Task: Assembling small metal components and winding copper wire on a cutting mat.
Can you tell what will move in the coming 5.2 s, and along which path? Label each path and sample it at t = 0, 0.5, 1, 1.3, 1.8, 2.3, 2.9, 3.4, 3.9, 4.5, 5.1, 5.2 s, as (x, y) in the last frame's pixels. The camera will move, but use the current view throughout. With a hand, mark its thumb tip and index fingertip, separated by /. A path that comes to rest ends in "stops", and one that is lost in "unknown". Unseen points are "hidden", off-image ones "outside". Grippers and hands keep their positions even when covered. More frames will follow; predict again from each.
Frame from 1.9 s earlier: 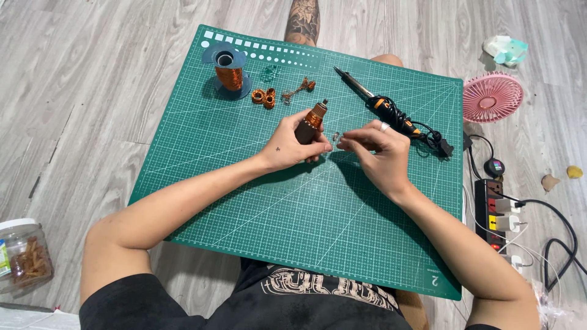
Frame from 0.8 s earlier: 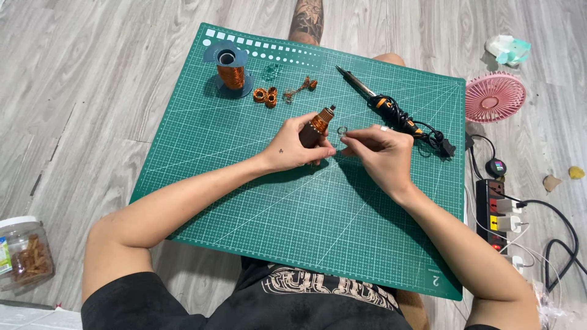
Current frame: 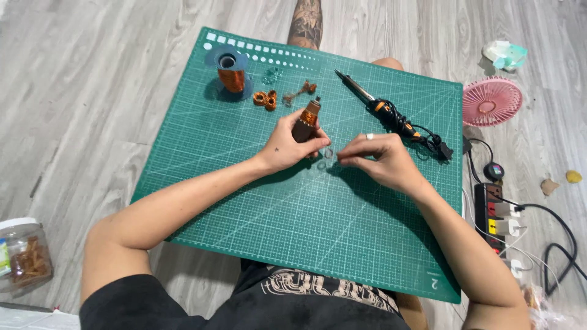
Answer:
brown cylindrical armature with copper winding: (307, 120) (308, 122) (309, 124) (313, 126) (305, 122) (297, 119) (298, 119) (298, 119) (294, 115) (300, 118) (311, 130) (308, 127)
small loose coil of thin copper wire: (328, 153) (329, 159) (349, 157) (349, 147) (354, 143) (356, 152) (345, 144) (363, 151) hidden hidden hidden hidden
left hand: (327, 142)/(318, 131) (328, 143)/(318, 133) (327, 143)/(318, 134) (330, 147)/(323, 136) (326, 138)/(316, 129) (319, 130)/(311, 126) (319, 131)/(312, 127) (318, 129)/(312, 126) (314, 126)/(307, 121) (318, 129)/(312, 123) (329, 140)/(322, 133) (326, 136)/(320, 132)
right hand: (345, 163)/(339, 154) (349, 163)/(341, 159) (363, 145)/(358, 148) (364, 137)/(362, 141) (367, 138)/(366, 132) (360, 141)/(357, 134) (351, 146)/(351, 133) (368, 137)/(364, 124) (373, 150)/(359, 148) (374, 143)/(368, 147) (349, 158)/(344, 140) (359, 159)/(347, 144)

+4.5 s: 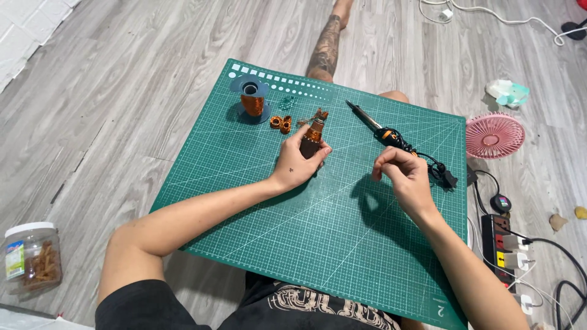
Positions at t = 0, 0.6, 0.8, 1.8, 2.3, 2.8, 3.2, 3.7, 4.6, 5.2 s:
brown cylindrical armature with copper winding: (313, 138) (323, 150) (321, 148) (330, 162) (324, 152) (325, 148) (341, 178) (339, 187) (347, 199) (340, 166)
small loose coil of thin copper wire: hidden hidden hidden (425, 189) (441, 204) (429, 181) (418, 178) (417, 172) hidden hidden
left hand: (330, 150)/(324, 144) (340, 160)/(333, 154) (337, 157)/(331, 152) (346, 174)/(337, 166) (341, 165)/(333, 161) (328, 149)/(331, 156) (346, 189)/(348, 166) (344, 196)/(340, 179) (344, 209)/(354, 191) (344, 180)/(341, 159)
right hand: (382, 165)/(376, 169) (358, 178)/(353, 161) (367, 180)/(356, 165) (348, 187)/(348, 162) (353, 183)/(341, 176) (369, 182)/(357, 178) (358, 191)/(348, 186) (359, 184)/(346, 181) (365, 181)/(356, 187) (357, 182)/(349, 174)

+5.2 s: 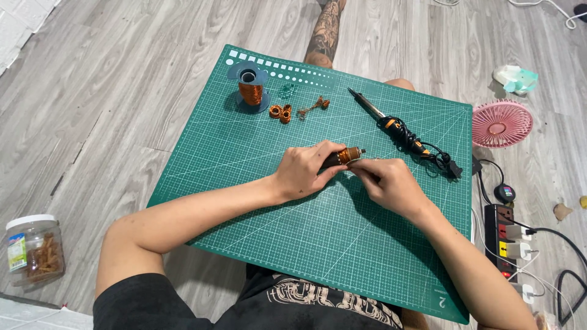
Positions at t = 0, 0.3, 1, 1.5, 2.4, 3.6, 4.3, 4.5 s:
brown cylindrical armature with copper winding: (341, 158) (341, 155) (341, 173) (349, 182) (343, 155) (349, 167) stops
small loose coil of thin copper wire: hidden (361, 231) (374, 229) (397, 217) hidden hidden hidden hidden
left hand: (345, 172)/(342, 150) (344, 165)/(343, 145) (335, 184)/(346, 163) (339, 186)/(357, 170) (335, 168)/(346, 144) (344, 175)/(355, 156) (342, 168)/(355, 155) (341, 169)/(361, 159)
right hand: (359, 174)/(350, 166) (358, 176)/(347, 168) (356, 177)/(351, 170) (362, 166)/(360, 161) (354, 178)/(351, 172) (363, 170)/(358, 163) (365, 164)/(364, 161) (367, 161)/(366, 157)

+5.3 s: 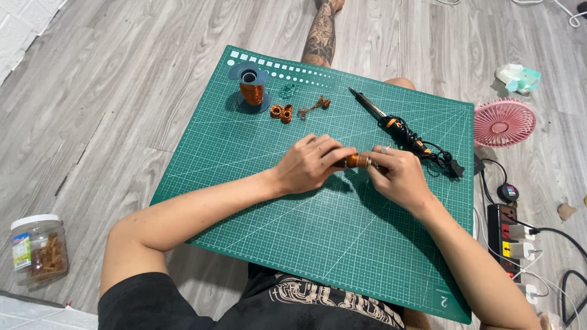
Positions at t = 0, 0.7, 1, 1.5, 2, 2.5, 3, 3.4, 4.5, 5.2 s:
brown cylindrical armature with copper winding: (349, 160) (345, 151) (339, 145) (333, 136) (330, 126) (352, 160) (355, 175) (346, 151) (347, 150) (352, 173)
left hand: (344, 171)/(355, 151) (341, 160)/(347, 137) (339, 156)/(342, 131) (335, 151)/(335, 127) (331, 135)/(329, 114) (343, 165)/(349, 145) (346, 173)/(361, 165) (342, 162)/(348, 138) (342, 163)/(351, 139) (344, 175)/(365, 163)
right hand: (367, 164)/(363, 153) (357, 172)/(352, 167) (368, 155)/(355, 152) (366, 157)/(353, 160) (363, 172)/(348, 169) (374, 154)/(359, 148) (372, 158)/(364, 167) (361, 166)/(356, 160) (359, 165)/(356, 159) (370, 155)/(364, 151)

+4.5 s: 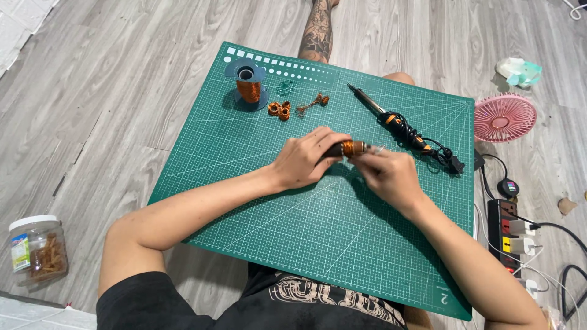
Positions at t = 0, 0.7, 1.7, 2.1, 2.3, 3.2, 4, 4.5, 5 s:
brown cylindrical armature with copper winding: (344, 148) (350, 171) (347, 159) stops
left hand: (340, 161)/(348, 137) (341, 173)/(362, 161) (342, 166)/(364, 158) (341, 167)/(362, 160) (340, 165)/(363, 159) (342, 165)/(364, 159) (339, 165)/(363, 158) (340, 166)/(363, 161) (340, 168)/(364, 163)
right hand: (357, 163)/(354, 157) (367, 153)/(362, 148) (380, 157)/(365, 154) (380, 160)/(369, 163) (380, 158)/(370, 162) (380, 160)/(368, 144) (375, 149)/(371, 143) (371, 149)/(368, 146) (368, 146)/(367, 143)

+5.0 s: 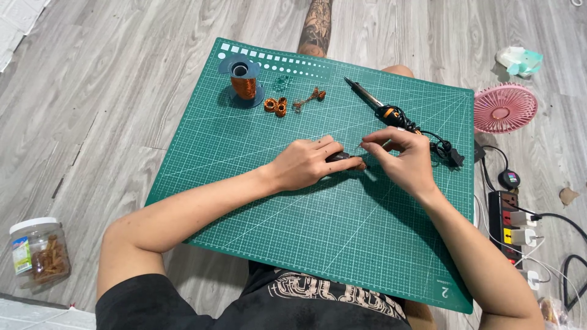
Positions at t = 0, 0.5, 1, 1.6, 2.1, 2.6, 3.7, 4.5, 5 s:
right hand: (366, 142)/(365, 139) (365, 144)/(362, 141) (362, 150)/(359, 146) (370, 145)/(367, 143) (386, 140)/(375, 138) (383, 155)/(382, 161) (379, 158)/(374, 154) (372, 171)/(368, 176) (386, 140)/(380, 142)

